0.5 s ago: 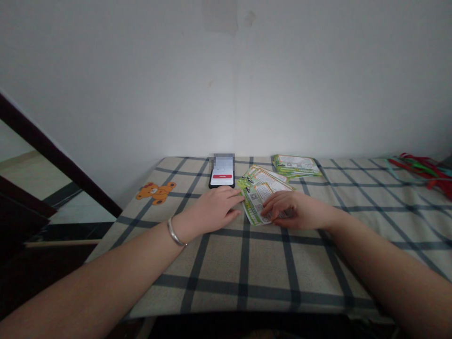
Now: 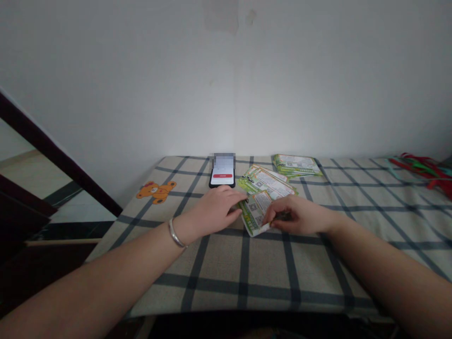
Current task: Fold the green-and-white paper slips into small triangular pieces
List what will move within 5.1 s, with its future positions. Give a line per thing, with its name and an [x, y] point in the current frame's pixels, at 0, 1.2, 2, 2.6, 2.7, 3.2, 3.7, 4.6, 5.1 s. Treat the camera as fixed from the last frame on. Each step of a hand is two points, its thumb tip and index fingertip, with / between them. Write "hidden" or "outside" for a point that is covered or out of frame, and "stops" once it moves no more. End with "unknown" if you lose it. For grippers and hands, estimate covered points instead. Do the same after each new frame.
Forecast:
left hand: [240, 209]/[249, 200] [245, 211]/[239, 201] [245, 209]/[241, 204] [245, 207]/[244, 205] [245, 207]/[243, 205] [239, 200]/[241, 202] [238, 197]/[241, 195] [238, 198]/[238, 198] [238, 203]/[238, 202]
right hand: [272, 227]/[267, 229] [257, 208]/[258, 207] [256, 205]/[257, 204] [259, 204]/[256, 202] [259, 204]/[256, 198] [265, 204]/[260, 198] [268, 201]/[266, 195] [268, 200]/[267, 200] [266, 204]/[265, 206]

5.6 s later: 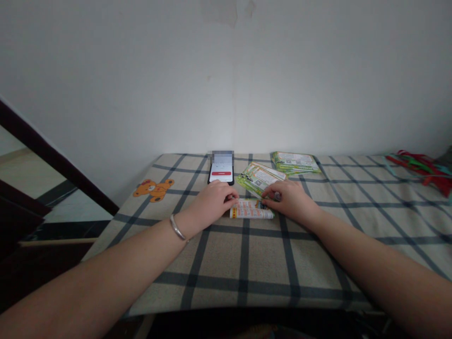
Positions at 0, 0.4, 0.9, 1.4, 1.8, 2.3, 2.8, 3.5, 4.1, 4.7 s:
left hand: [236, 200]/[236, 200] [236, 202]/[236, 201] [239, 203]/[240, 205] [241, 206]/[239, 208] [238, 215]/[238, 208] [240, 215]/[247, 221] [242, 217]/[249, 226] [245, 222]/[246, 228] [242, 223]/[244, 228] [240, 219]/[241, 221]
right hand: [265, 201]/[263, 198] [262, 204]/[257, 205] [257, 214]/[257, 207] [258, 213]/[257, 207] [258, 213]/[256, 208] [258, 215]/[251, 221] [255, 220]/[252, 227] [256, 223]/[251, 228] [261, 224]/[250, 227] [259, 219]/[250, 223]

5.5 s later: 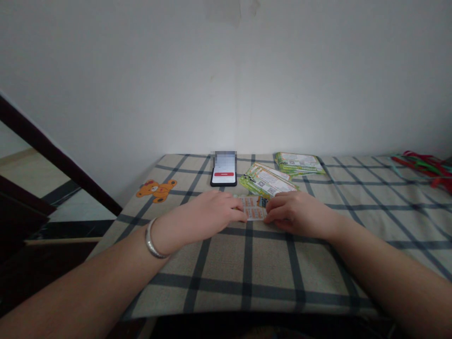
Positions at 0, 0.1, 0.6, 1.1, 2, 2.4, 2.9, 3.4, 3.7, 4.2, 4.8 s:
left hand: [231, 217]/[247, 221] [231, 218]/[246, 222] [228, 219]/[241, 224] [222, 215]/[236, 226] [239, 219]/[239, 213] [239, 213]/[235, 213] [236, 211]/[237, 213] [238, 208]/[241, 208] [241, 207]/[247, 206] [247, 210]/[252, 203] [252, 210]/[253, 210]
right hand: [275, 221]/[267, 227] [275, 220]/[269, 228] [281, 220]/[273, 226] [283, 220]/[276, 227] [274, 221]/[260, 208] [273, 220]/[263, 211] [274, 220]/[264, 223] [269, 224]/[258, 226] [266, 217]/[258, 217] [261, 213]/[255, 208] [258, 209]/[262, 205]

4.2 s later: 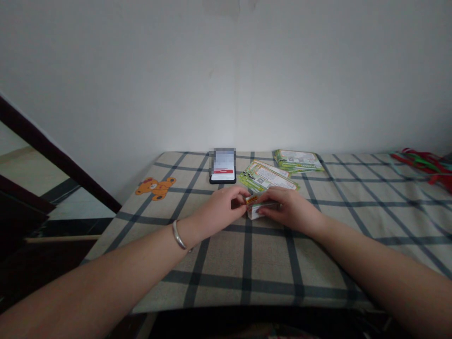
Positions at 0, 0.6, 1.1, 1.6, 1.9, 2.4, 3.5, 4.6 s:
left hand: [246, 208]/[251, 200] [252, 207]/[252, 207] [247, 203]/[249, 203] [245, 201]/[248, 200] [246, 200]/[248, 200] [244, 199]/[250, 193] [246, 196]/[249, 191] [249, 199]/[251, 196]
right hand: [260, 210]/[255, 205] [258, 206]/[261, 202] [265, 199]/[266, 197] [264, 198]/[265, 199] [263, 199]/[265, 199] [263, 199]/[263, 196] [262, 198]/[264, 195] [260, 201]/[258, 202]

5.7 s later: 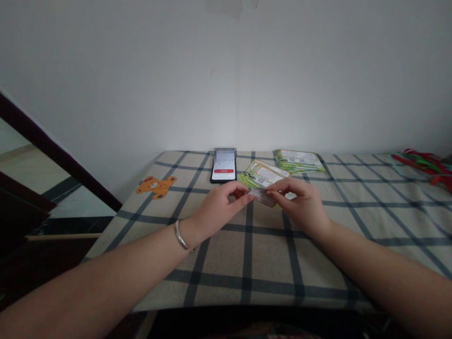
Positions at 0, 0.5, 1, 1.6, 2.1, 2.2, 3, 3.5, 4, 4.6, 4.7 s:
green-and-white printed paper slip: [261, 198] [260, 197] [257, 205] [254, 197] [254, 197] [254, 197] [254, 200] [252, 209] stops
left hand: [254, 197]/[252, 195] [249, 197]/[246, 202] [248, 196]/[249, 199] [245, 195]/[249, 184] [246, 193]/[247, 186] [245, 193]/[248, 186] [243, 196]/[246, 191] [242, 202]/[245, 201] [241, 204]/[242, 202] [241, 210]/[245, 214] [239, 211]/[246, 215]
right hand: [269, 191]/[268, 193] [268, 192]/[267, 193] [259, 197]/[259, 196] [259, 195]/[262, 191] [262, 195]/[260, 189] [262, 196]/[260, 189] [259, 198]/[261, 194] [260, 203]/[257, 201] [259, 204]/[256, 200] [265, 214]/[253, 217] [261, 216]/[254, 218]

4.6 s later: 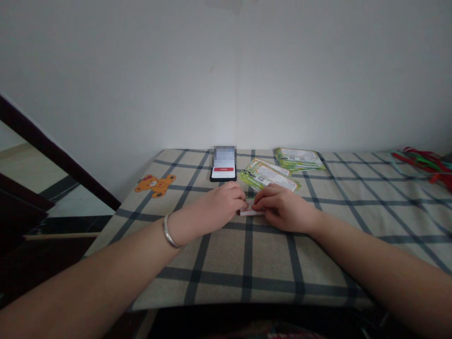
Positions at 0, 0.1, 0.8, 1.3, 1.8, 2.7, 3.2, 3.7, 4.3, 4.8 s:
left hand: [242, 208]/[245, 212] [239, 209]/[247, 213] [232, 222]/[244, 223] [228, 223]/[248, 225] [228, 218]/[247, 225] [226, 217]/[246, 225] [228, 213]/[241, 226] [245, 216]/[249, 204] [247, 212]/[250, 193] [248, 201]/[253, 196]
right hand: [265, 212]/[254, 215] [262, 213]/[254, 216] [260, 214]/[254, 216] [260, 217]/[252, 219] [258, 220]/[252, 222] [276, 221]/[273, 226] [276, 221]/[271, 226] [264, 215]/[259, 204] [263, 209]/[254, 194] [268, 197]/[261, 196]

